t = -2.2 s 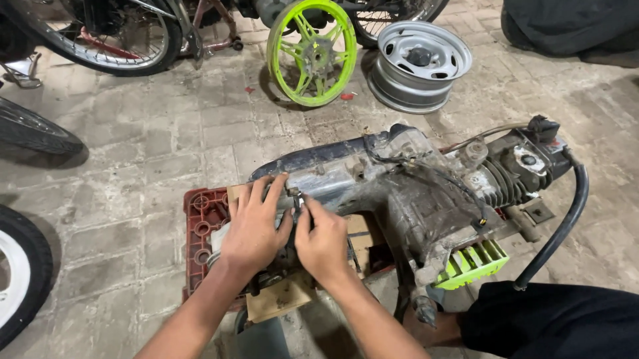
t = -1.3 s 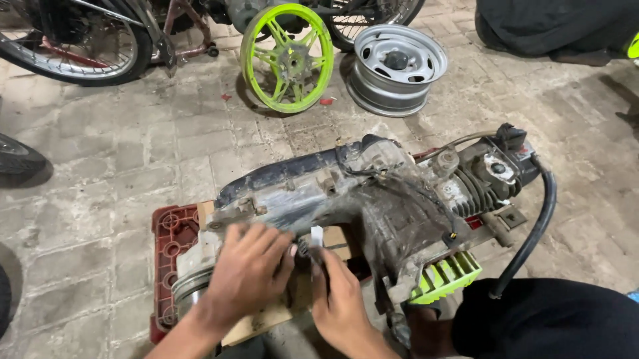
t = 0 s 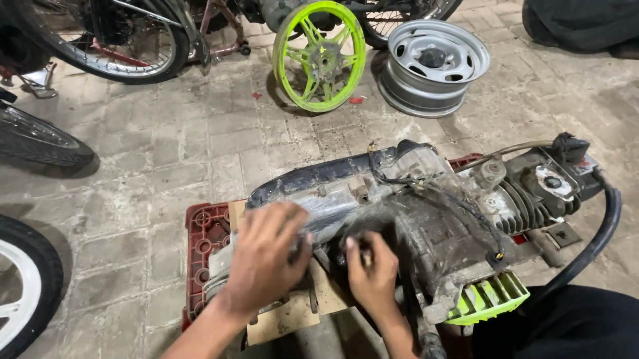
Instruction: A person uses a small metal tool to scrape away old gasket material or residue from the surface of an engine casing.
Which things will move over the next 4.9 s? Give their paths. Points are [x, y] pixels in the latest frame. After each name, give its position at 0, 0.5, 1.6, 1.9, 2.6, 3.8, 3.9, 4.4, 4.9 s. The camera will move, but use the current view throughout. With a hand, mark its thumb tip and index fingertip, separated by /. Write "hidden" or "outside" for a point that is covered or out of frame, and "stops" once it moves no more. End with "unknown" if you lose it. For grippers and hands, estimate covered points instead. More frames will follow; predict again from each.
left hand: [311, 235]/[312, 214] [295, 227]/[279, 195] [295, 225]/[276, 197] [295, 225]/[277, 196] [293, 224]/[278, 196] [293, 224]/[278, 195] [296, 224]/[277, 195] [295, 223]/[277, 195] [289, 229]/[280, 200]
right hand: [350, 241]/[349, 243] [337, 231]/[335, 232] [327, 236]/[328, 228] [322, 239]/[320, 236] [328, 233]/[327, 229] [326, 238]/[324, 228] [318, 248]/[318, 231] stops

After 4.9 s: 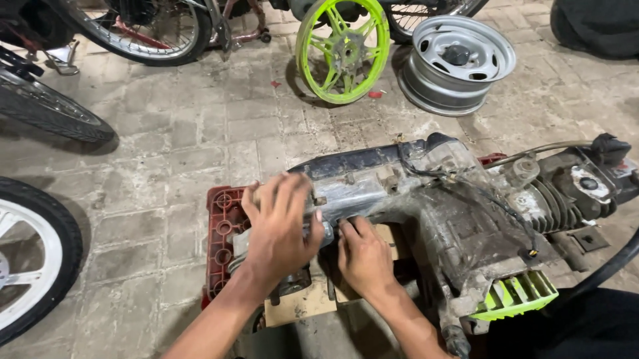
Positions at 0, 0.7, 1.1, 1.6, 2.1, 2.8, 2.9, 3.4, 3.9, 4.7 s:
left hand: [317, 214]/[310, 184] [313, 218]/[311, 213] [309, 212]/[312, 205] [308, 214]/[304, 223] [307, 215]/[302, 225] [312, 221]/[309, 220] stops
right hand: [343, 238]/[341, 221] [341, 231]/[341, 223] [351, 222]/[337, 217] [346, 227]/[338, 216] [359, 219]/[347, 213] [361, 220]/[344, 214] [360, 222]/[345, 215] [365, 220]/[349, 212] [364, 219]/[348, 211] [359, 222]/[350, 214]

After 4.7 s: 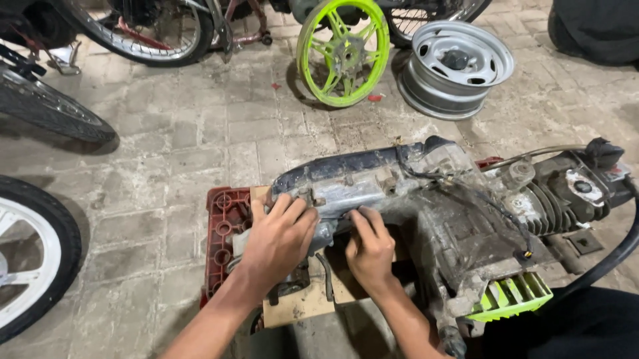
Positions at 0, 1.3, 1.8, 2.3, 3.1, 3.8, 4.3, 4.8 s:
small flat metal scraper blade: [335, 217] [345, 214] [335, 225] [323, 216] [327, 215] [330, 217] [329, 218] hidden
left hand: [316, 219]/[311, 216] [316, 228]/[321, 220] [317, 221]/[319, 213] [307, 216]/[299, 217] [303, 221]/[303, 219] [301, 223]/[308, 218] [306, 220]/[309, 217] [308, 223]/[309, 220]
right hand: [358, 222]/[349, 214] [374, 217]/[365, 211] [345, 231]/[351, 231] [340, 216]/[349, 217] [340, 215]/[348, 212] [345, 216]/[351, 217] [342, 219]/[347, 221] [367, 229]/[364, 226]

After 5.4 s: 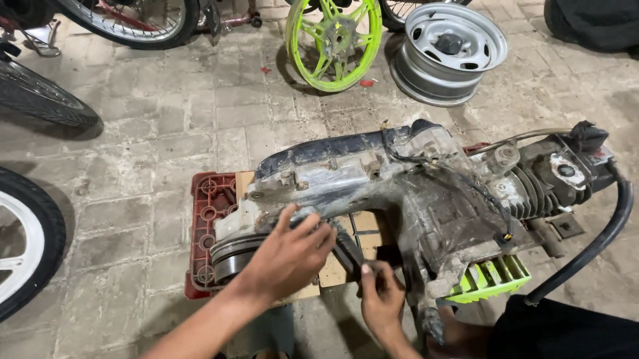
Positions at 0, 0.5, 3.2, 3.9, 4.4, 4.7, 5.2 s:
thin metal rod chisel: hidden hidden [368, 257] [370, 256] [380, 242] [362, 228] [348, 228]
left hand: [321, 246]/[330, 234] [298, 205]/[278, 165] [291, 196]/[278, 166] [291, 198]/[279, 166] [291, 199]/[278, 167] [291, 198]/[277, 169] [286, 195]/[277, 170]
right hand: [364, 269]/[362, 272] [352, 276]/[351, 270] [371, 266]/[385, 268] [371, 277]/[378, 269] [363, 260]/[368, 266] [326, 218]/[328, 222] [316, 215]/[319, 221]

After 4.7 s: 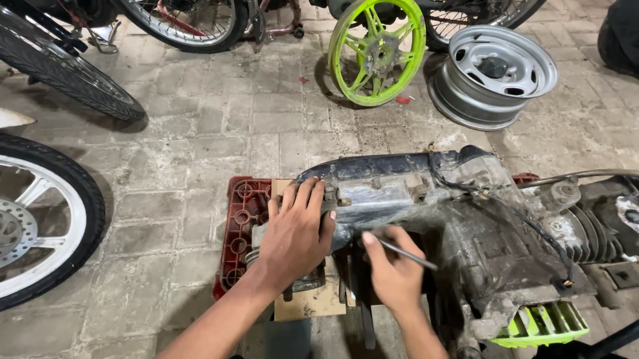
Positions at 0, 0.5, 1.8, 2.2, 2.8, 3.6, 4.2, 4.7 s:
thin metal rod chisel: [401, 251] [387, 251] [393, 256] [400, 259] [392, 264] [385, 268] [397, 262] [389, 265]

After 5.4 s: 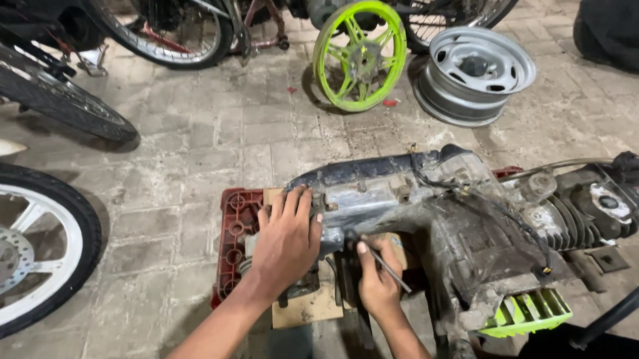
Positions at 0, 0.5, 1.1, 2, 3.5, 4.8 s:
thin metal rod chisel: [384, 265] [374, 270] [369, 270] [383, 271] [355, 272] [369, 266]
right hand: [362, 247]/[358, 245] [357, 252]/[356, 242] [353, 255]/[356, 261] [364, 248]/[363, 243] [337, 245]/[337, 238] [344, 242]/[345, 237]

